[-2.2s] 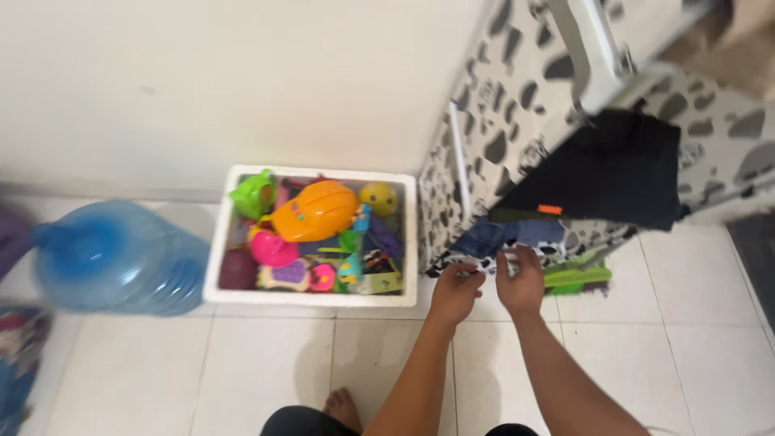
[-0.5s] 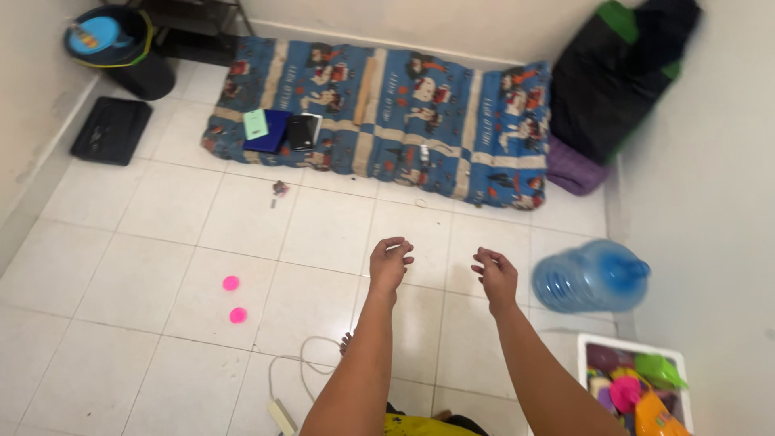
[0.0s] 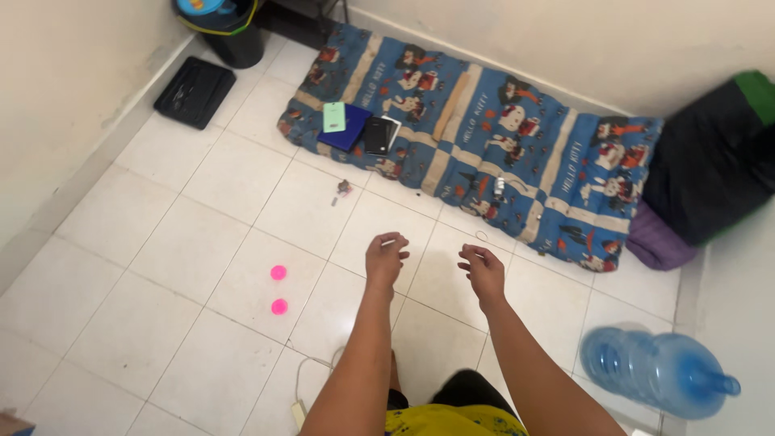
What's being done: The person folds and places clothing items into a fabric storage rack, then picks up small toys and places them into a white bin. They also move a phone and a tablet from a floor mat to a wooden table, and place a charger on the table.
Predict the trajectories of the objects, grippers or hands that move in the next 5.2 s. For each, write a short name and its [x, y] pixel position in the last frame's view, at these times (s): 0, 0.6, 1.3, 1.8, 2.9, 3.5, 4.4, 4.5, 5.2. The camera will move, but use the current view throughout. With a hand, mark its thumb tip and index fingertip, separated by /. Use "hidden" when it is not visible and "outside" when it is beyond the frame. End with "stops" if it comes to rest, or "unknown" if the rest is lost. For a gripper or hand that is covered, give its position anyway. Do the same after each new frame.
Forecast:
pink round plastic toy: [280, 306] [280, 306] [280, 306] [280, 306] [279, 223] [317, 207] stops
pink round plastic toy: [279, 272] [279, 272] [279, 272] [279, 272] [284, 224] [321, 207] stops
small gray toy piece: [334, 201] [334, 201] [334, 201] [334, 201] [334, 201] [338, 193] [320, 204] stops
left hand: [402, 242]/[400, 238] [355, 167]/[352, 167] [303, 226]/[300, 229] [267, 276]/[242, 287] [292, 223]/[277, 216] [327, 209]/[316, 199] [326, 208]/[305, 196] [323, 205]/[305, 193] [322, 212]/[313, 196]
right hand: [466, 248]/[464, 249] [411, 185]/[409, 187] [322, 216]/[324, 218] [276, 256]/[277, 240] [290, 228]/[286, 209] [333, 196]/[342, 187] [317, 208]/[317, 197] [317, 208]/[316, 198] [342, 184]/[346, 167]

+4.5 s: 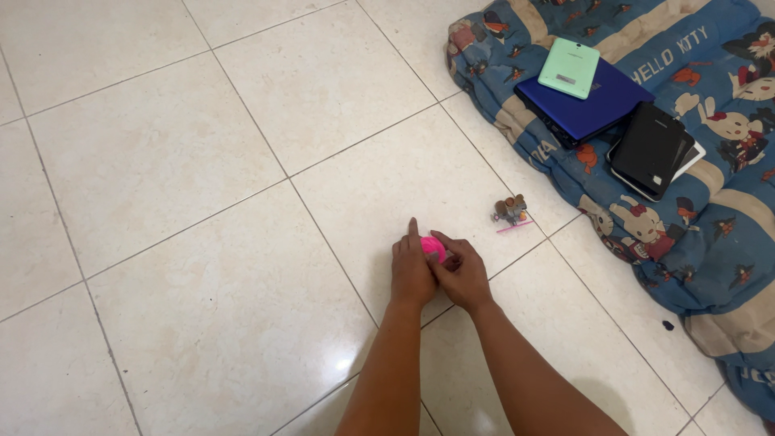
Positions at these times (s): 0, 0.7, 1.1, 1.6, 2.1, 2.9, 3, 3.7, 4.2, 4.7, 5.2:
pink round plastic toy: [432, 249] [428, 248] [429, 240] [472, 222] outside hidden hidden hidden hidden hidden hidden
pink round plastic toy: [434, 252] [430, 251] [430, 243] [461, 237] [626, 237] outside outside hidden hidden hidden hidden
small gray toy piece: [435, 254] [426, 253] [429, 245] [464, 236] [685, 221] outside outside hidden hidden hidden hidden
toy figure with pink base: [511, 211] [497, 210] [480, 207] [507, 225] [753, 204] hidden hidden hidden hidden hidden hidden
left hand: [438, 253]/[410, 214] [428, 265]/[424, 225] [435, 257]/[421, 225] [486, 242]/[464, 196] outside unknown
right hand: [429, 259]/[433, 233] [484, 221]/[505, 189] [472, 216]/[493, 203] [525, 214]/[505, 224] outside/[771, 212] unknown

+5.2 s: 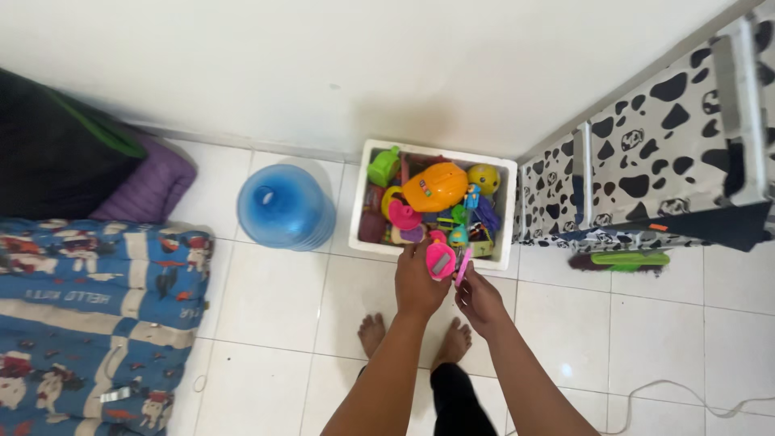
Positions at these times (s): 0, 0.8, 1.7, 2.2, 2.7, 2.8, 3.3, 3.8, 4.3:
pink round plastic toy: [441, 260] [448, 238] [446, 234] [446, 234] [446, 234] [446, 234] hidden hidden hidden
pink round plastic toy: [442, 263] [451, 238] hidden hidden hidden hidden hidden hidden hidden
small gray toy piece: [441, 263] [451, 238] hidden hidden hidden hidden hidden hidden hidden
toy figure with pink base: [461, 269] [468, 234] [484, 226] hidden hidden hidden hidden hidden hidden
left hand: [448, 276]/[429, 238] [460, 252]/[437, 222] [458, 252]/[445, 238] [380, 325]/[357, 311] outside outside outside outside outside
right hand: [472, 265]/[459, 275] [482, 230]/[474, 235] [500, 224]/[487, 234] [452, 250]/[426, 264] [232, 400]/[218, 416] [194, 433]/outside outside outside outside

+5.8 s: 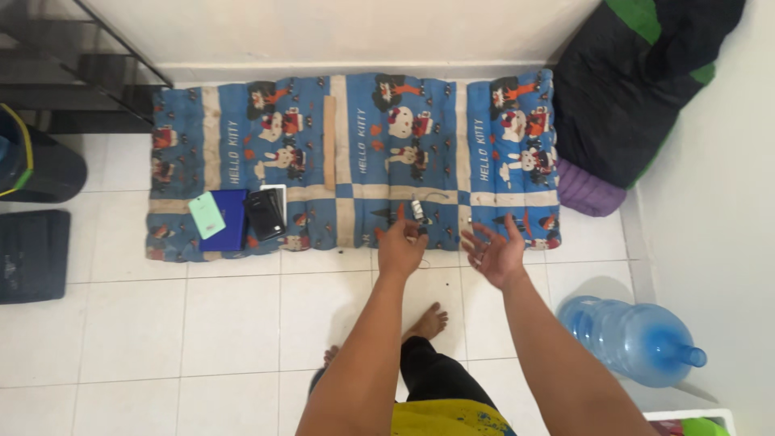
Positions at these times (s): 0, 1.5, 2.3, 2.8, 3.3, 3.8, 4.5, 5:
white charger with blue cable: [418, 211] [429, 199] [458, 178] [491, 167] [560, 167] [622, 191] [641, 307] outside
left hand: [427, 241]/[417, 231] [433, 205]/[423, 201] [449, 182]/[435, 182] [488, 161]/[471, 155] [579, 172]/[549, 158] [645, 215]/[596, 183] [631, 336]/[633, 286] outside
right hand: [511, 218]/[475, 226] [425, 206]/[439, 197] [462, 179]/[457, 183] [491, 174]/[487, 170] [555, 182]/[547, 177] [622, 199]/[605, 191] [672, 344]/[650, 310] outside

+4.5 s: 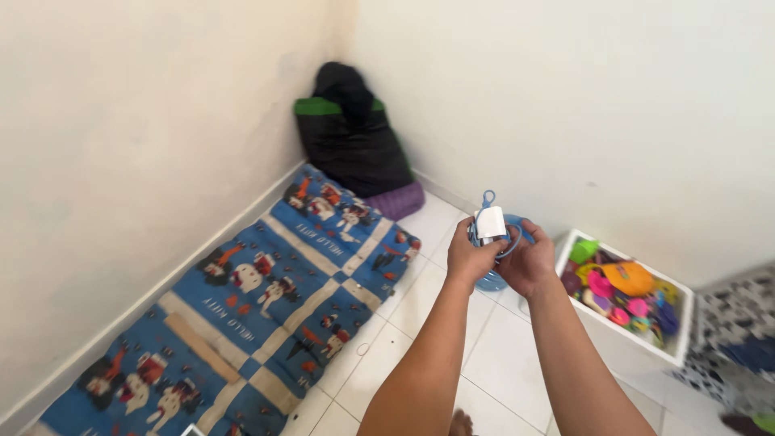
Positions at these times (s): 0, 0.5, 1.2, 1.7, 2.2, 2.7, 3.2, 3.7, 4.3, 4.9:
white charger with blue cable: [489, 224] [668, 287] outside outside outside hidden hidden hidden hidden hidden
left hand: [506, 243]/[477, 220] [641, 267]/[633, 271] outside outside outside outside outside outside outside outside
right hand: [525, 224]/[498, 221] [664, 284]/[637, 277] outside outside outside outside outside outside outside outside

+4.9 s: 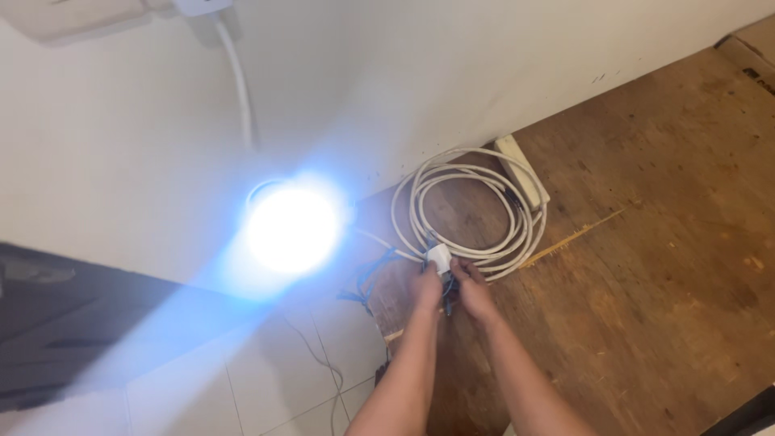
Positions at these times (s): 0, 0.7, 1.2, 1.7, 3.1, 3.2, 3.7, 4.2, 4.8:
white charger with blue cable: [438, 258] [450, 228] [431, 184] [431, 184] [431, 184] [431, 227] [419, 229] stops
small bundled white extension cord: [487, 402] [487, 402] [487, 402] [491, 325] [416, 201] [413, 205] [393, 196] [372, 185] [372, 185]
left hand: [431, 261]/[432, 264] [452, 244]/[431, 254] [468, 268]/[457, 264] [498, 335]/[479, 304] [420, 231]/[416, 231] [420, 232]/[418, 230] [407, 219]/[373, 222] [393, 212]/[359, 215] [466, 271]/[459, 268]
right hand: [452, 259]/[445, 260] [483, 258]/[483, 265] [496, 334]/[485, 291] [511, 350]/[487, 298] [426, 241]/[440, 198] [425, 253]/[433, 214] [448, 254]/[462, 231] [455, 239]/[467, 228] [500, 280]/[504, 276]

